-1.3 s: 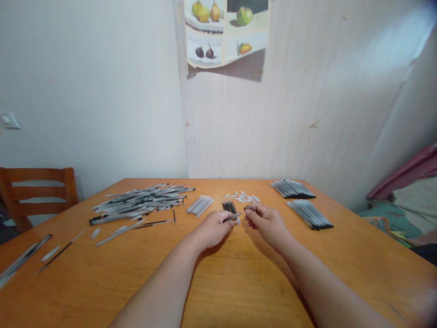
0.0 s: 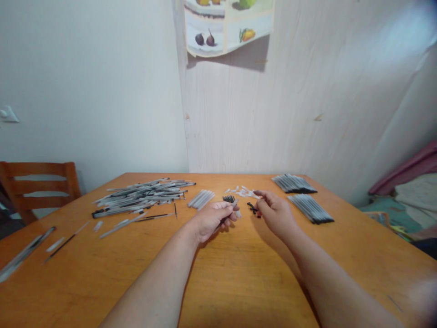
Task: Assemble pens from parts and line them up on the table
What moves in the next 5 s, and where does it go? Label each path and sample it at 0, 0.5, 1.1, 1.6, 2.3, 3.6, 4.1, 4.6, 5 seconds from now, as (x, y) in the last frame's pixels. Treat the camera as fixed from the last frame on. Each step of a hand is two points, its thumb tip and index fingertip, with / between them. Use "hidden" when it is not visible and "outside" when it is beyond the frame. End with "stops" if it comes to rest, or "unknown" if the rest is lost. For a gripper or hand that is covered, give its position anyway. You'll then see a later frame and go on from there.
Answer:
clear pen barrel: (229, 210) (229, 211) (230, 210) (231, 215) (234, 217) stops
small black end plug: hidden hidden (258, 212) (249, 204) (245, 207) (244, 210) (245, 211) hidden hidden
left hand: (235, 208)/(238, 214) (235, 208)/(238, 212) (235, 210)/(236, 216) (238, 213)/(240, 218) (241, 217)/(242, 221) (240, 219)/(243, 223) (240, 219)/(243, 223) (242, 221)/(244, 225) (245, 223)/(246, 226)
right hand: (260, 202)/(253, 194) (263, 213)/(261, 215) (263, 217)/(261, 219) (253, 204)/(253, 205) (247, 208)/(246, 207) (247, 211)/(243, 210) (247, 208)/(244, 209) (244, 209)/(249, 219) (245, 206)/(250, 223)

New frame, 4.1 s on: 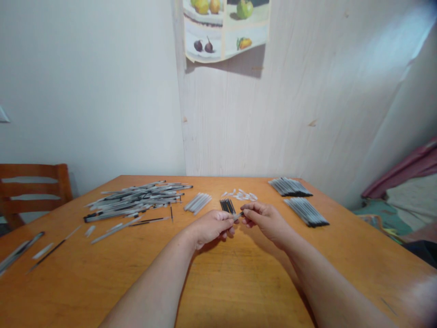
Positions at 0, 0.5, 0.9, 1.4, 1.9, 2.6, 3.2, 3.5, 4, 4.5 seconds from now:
right hand: (243, 212)/(241, 213) (241, 213)/(246, 222) (242, 210)/(247, 227) (241, 212)/(245, 222) (246, 206)/(246, 218) (246, 206)/(248, 222) (241, 212)/(249, 225) (245, 208)/(246, 221) (242, 210)/(245, 219) (244, 207)/(247, 215)

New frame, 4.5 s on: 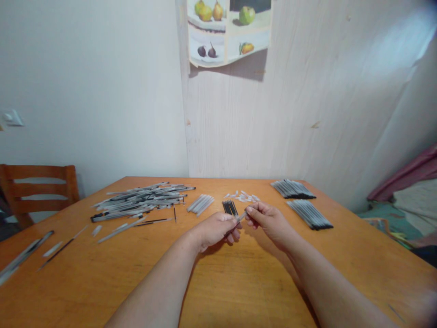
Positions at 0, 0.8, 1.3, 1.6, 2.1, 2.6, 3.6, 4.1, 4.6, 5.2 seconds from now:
clear pen barrel: (236, 222) (237, 221) (223, 211) (216, 206) (212, 203) (212, 203) (211, 199) (211, 199) (216, 202) (219, 203)
clear pen cap: hidden hidden hidden hidden hidden (254, 199) (245, 206) (235, 215) (230, 219) (232, 220)
left hand: (242, 219)/(242, 231) (242, 227)/(235, 233) (231, 206)/(228, 212) (222, 200)/(220, 204) (217, 197)/(216, 200) (216, 196)/(216, 201) (215, 194)/(214, 198) (215, 194)/(213, 198) (218, 195)/(216, 200) (222, 197)/(220, 202)
right hand: (247, 208)/(249, 217) (246, 208)/(250, 217) (267, 204)/(266, 205) (268, 204)/(265, 207) (261, 201)/(259, 203) (258, 208)/(256, 205) (245, 203)/(245, 204) (235, 219)/(235, 215) (231, 222)/(231, 219) (233, 223)/(233, 219)

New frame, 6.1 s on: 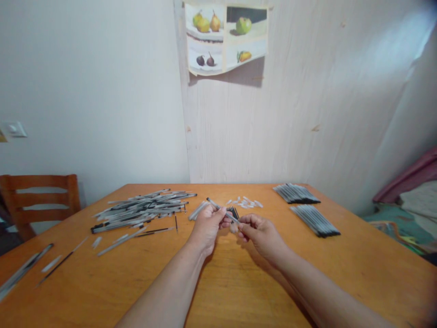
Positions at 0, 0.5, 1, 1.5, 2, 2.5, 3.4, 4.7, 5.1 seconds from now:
clear pen barrel: (224, 211) (225, 211) (223, 209) (235, 209) (242, 218) (273, 202) (320, 217) hidden hidden
left hand: (227, 208)/(226, 212) (229, 208)/(227, 212) (229, 206)/(227, 209) (240, 218)/(243, 217) (234, 222)/(237, 219) (233, 219)/(234, 210) (233, 219)/(232, 214) (232, 218)/(232, 214) (225, 212)/(224, 209)
right hand: (238, 225)/(238, 228) (238, 224)/(239, 227) (240, 220)/(238, 224) (250, 208)/(248, 215) (251, 215)/(255, 227) (292, 210)/(292, 218) (332, 224)/(331, 229) (336, 227)/(332, 235) (330, 225)/(327, 231)

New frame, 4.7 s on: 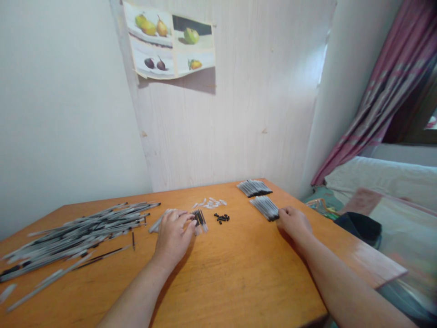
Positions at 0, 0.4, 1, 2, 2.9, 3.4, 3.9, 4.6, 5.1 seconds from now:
clear pen barrel: hidden hidden (159, 220) (159, 220) (167, 215) (172, 208) (171, 206) (186, 219) (185, 219)
black ink refill: hidden hidden hidden hidden hidden hidden hidden (203, 199) (194, 204)
left hand: (194, 222)/(195, 219) (186, 218)/(187, 215) unknown
right hand: (281, 212)/(280, 219) (277, 211)/(276, 216) (246, 213)/(248, 221) (219, 218)/(220, 224) (211, 229)/(213, 233) (212, 229)/(214, 234) (212, 228)/(215, 234) (209, 212)/(210, 218) (203, 217)/(205, 223)

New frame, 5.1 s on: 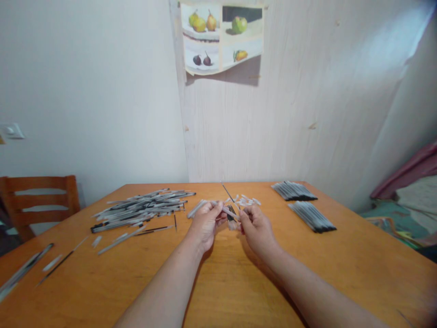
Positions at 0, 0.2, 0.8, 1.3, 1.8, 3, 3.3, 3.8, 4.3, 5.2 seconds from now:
clear pen barrel: (225, 210) (222, 213) (224, 218) (210, 207) (213, 210) (231, 217) (231, 216) (231, 216) (230, 216) (232, 220)
black ink refill: (231, 198) (233, 198) (235, 194) (241, 202) (238, 206) hidden hidden hidden hidden hidden
small black end plug: hidden hidden hidden hidden hidden hidden hidden (254, 220) (249, 224) (246, 214)
left hand: (224, 202)/(223, 206) (219, 200)/(220, 202) (224, 204)/(224, 206) (216, 208)/(219, 204) (217, 209)/(220, 207) (239, 222)/(237, 221) (236, 219)/(235, 218) (235, 218)/(234, 219) (236, 219)/(234, 220) (239, 224)/(240, 224)
right hand: (240, 212)/(241, 218) (241, 212)/(242, 220) (254, 202)/(253, 207) (264, 200)/(266, 208) (259, 203)/(263, 213) (253, 212)/(245, 209) (269, 207)/(263, 205) (257, 222)/(255, 225) (253, 221)/(251, 225) (249, 214)/(248, 212)

